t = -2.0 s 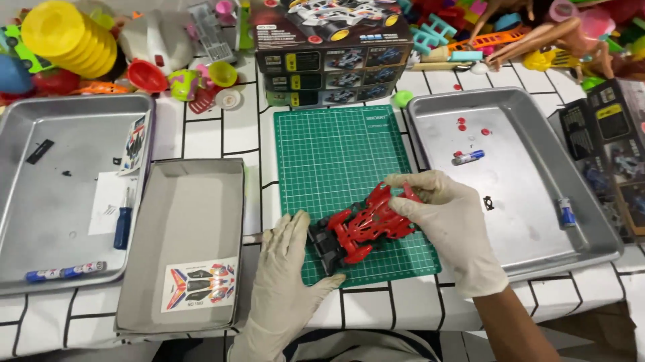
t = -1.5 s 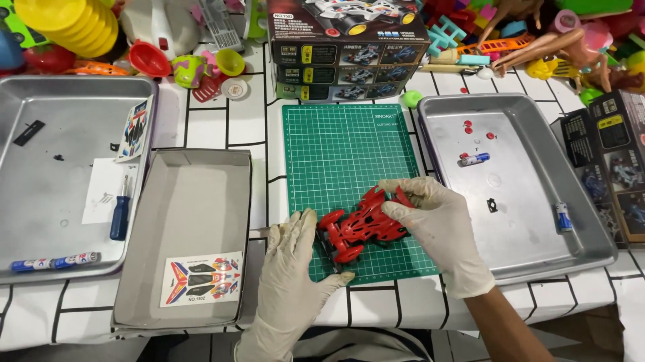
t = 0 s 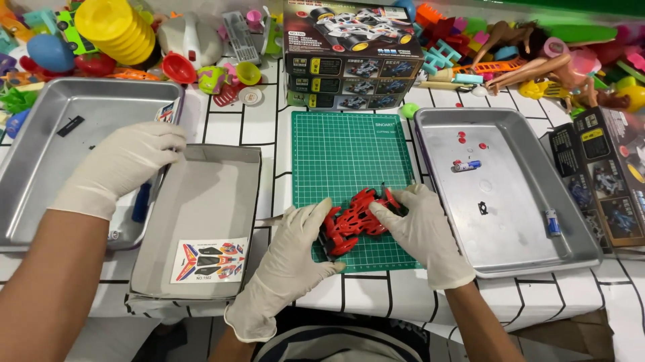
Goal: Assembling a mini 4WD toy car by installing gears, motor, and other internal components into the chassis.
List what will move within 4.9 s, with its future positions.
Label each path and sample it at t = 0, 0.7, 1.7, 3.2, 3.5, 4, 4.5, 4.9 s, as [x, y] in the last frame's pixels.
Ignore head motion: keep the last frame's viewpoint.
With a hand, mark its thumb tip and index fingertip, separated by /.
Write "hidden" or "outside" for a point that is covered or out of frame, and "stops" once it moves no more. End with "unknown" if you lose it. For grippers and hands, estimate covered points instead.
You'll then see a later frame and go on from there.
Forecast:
red and black toy car: [357, 221] [363, 213] [345, 214] [380, 240] [399, 246] [394, 242] [389, 247] [400, 269]
small black plastic clip: [483, 208] [483, 208] [483, 208] [439, 220] hidden hidden hidden hidden
left hand: [346, 268]/[330, 201] [370, 182]/[382, 211] [328, 175]/[362, 194] [396, 258]/[390, 220] [418, 262]/[396, 218] [404, 254]/[394, 215] [398, 261]/[386, 218] [405, 290]/[409, 249]
right hand: [371, 205]/[391, 191] [358, 207]/[371, 169] [341, 215]/[346, 171] [446, 237]/[453, 214] [422, 247]/[427, 247] [415, 243]/[413, 238] [411, 249]/[408, 246] [425, 262]/[389, 222]

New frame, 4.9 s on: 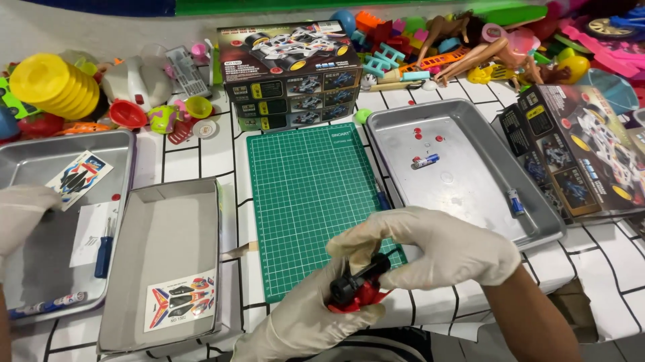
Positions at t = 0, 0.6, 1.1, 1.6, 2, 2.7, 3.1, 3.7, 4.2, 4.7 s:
red and black toy car: [358, 286] [345, 272] [311, 252] [314, 252] [320, 250] [315, 236] [314, 235] [317, 235] [318, 237] [322, 238]
small red roller: [439, 139] [439, 139] [439, 136] [438, 133] [438, 131] [359, 227] [359, 229] hidden hidden [363, 250]
left hand: [370, 303]/[371, 260] [367, 285]/[359, 242] [319, 228]/[294, 219] [341, 244]/[324, 238] [341, 232]/[297, 206] [316, 265]/[301, 218] [315, 263]/[300, 217] [315, 263]/[301, 218] [314, 264]/[300, 220] [302, 258]/[312, 220]
right hand: [374, 278]/[332, 243] [361, 257]/[339, 225] [442, 143]/[433, 134] [446, 135]/[439, 120] [442, 134]/[438, 127] [361, 235]/[356, 205] [360, 235]/[356, 211] [360, 237]/[355, 214] [360, 236]/[356, 207] [445, 164]/[434, 153]

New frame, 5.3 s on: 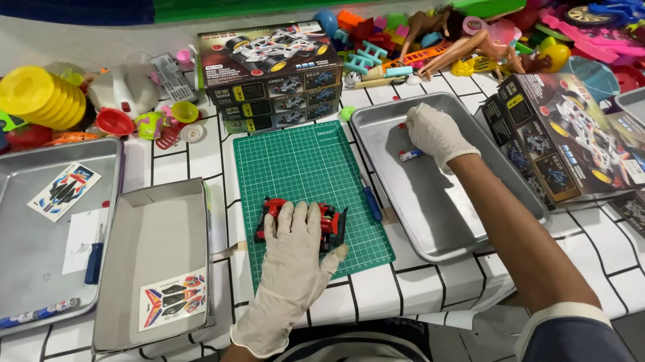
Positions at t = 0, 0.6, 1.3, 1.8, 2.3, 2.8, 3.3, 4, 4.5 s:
red and black toy car: [302, 224] [293, 228] [291, 228] [293, 228] [295, 219] [304, 221] [306, 211] [299, 227] [298, 229]
small red roller: [331, 256] [312, 275] [310, 274] [310, 274] hidden hidden hidden hidden hidden
small red roller: hidden hidden [344, 235] [342, 238] [338, 235] [336, 257] [325, 256] [272, 277] [272, 278]
small red roller: [402, 126] [402, 126] [402, 126] [402, 126] [402, 126] [394, 146] [382, 176] [343, 223] [343, 225]
left hand: [344, 247]/[314, 208] [322, 251]/[313, 221] [321, 250]/[311, 221] [321, 249]/[312, 220] [323, 247]/[313, 216] [316, 254]/[320, 221] [326, 227]/[298, 214] [297, 256]/[300, 218] [297, 256]/[299, 216]
right hand: [416, 121]/[416, 125] [345, 224]/[343, 217] [343, 242]/[335, 226] [340, 243]/[336, 230] [402, 182]/[407, 184] [409, 125]/[403, 121] [380, 182]/[373, 167] [345, 230]/[338, 216] [342, 231]/[339, 222]

